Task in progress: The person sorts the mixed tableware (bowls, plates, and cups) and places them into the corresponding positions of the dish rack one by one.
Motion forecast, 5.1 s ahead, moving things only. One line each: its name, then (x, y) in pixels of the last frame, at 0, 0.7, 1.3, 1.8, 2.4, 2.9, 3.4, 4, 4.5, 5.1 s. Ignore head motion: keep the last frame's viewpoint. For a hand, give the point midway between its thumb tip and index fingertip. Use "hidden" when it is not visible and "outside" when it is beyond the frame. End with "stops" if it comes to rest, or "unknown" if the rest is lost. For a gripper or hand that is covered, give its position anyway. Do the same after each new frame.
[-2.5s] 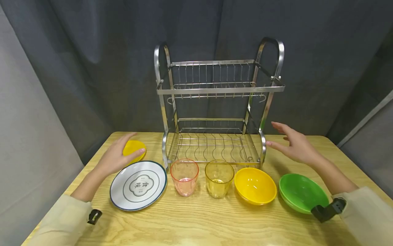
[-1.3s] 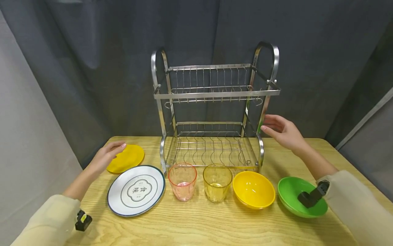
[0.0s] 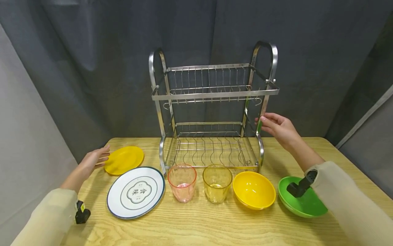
small yellow plate: (124, 161) (124, 161) (124, 161) (124, 161) (124, 158) (123, 158) (125, 156) (124, 153) (120, 152) (113, 148)
left hand: (118, 146) (114, 149) (113, 152) (113, 155) (113, 153) (117, 156) (118, 156) (118, 150) (116, 146) (110, 139)

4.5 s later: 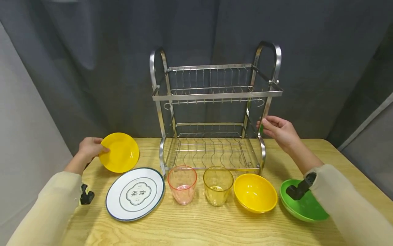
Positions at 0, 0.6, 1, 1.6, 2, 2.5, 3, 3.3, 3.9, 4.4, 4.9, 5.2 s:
small yellow plate: (119, 152) (113, 148) (116, 144) (121, 141) (120, 140) (118, 137) (117, 127) (116, 120) (111, 101) (111, 85) (119, 64) hidden
left hand: (115, 146) (109, 139) (113, 133) (118, 131) (115, 129) (113, 125) (111, 116) (107, 111) (97, 92) (94, 74) (103, 48) unknown

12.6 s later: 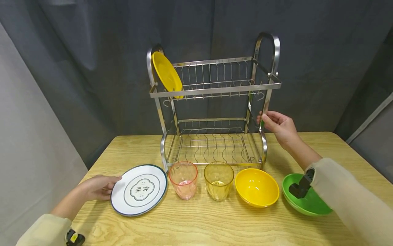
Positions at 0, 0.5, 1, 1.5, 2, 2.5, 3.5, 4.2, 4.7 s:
white plate with blue rim: (140, 190) (140, 189) (133, 187) (124, 184) (120, 179) (118, 166) (121, 145) (117, 137) (114, 130)
left hand: (129, 180) (134, 185) (127, 182) (117, 178) (116, 168) (113, 153) (110, 131) (106, 122) (103, 116)

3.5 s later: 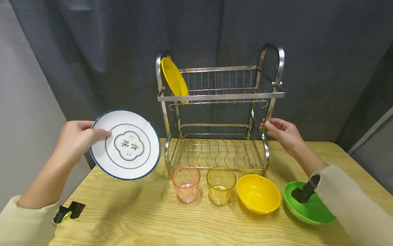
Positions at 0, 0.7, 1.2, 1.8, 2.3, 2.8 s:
white plate with blue rim: (127, 145) (125, 137) (123, 131) (118, 115) (123, 101) hidden
left hand: (117, 131) (114, 122) (112, 116) (106, 98) (110, 85) unknown

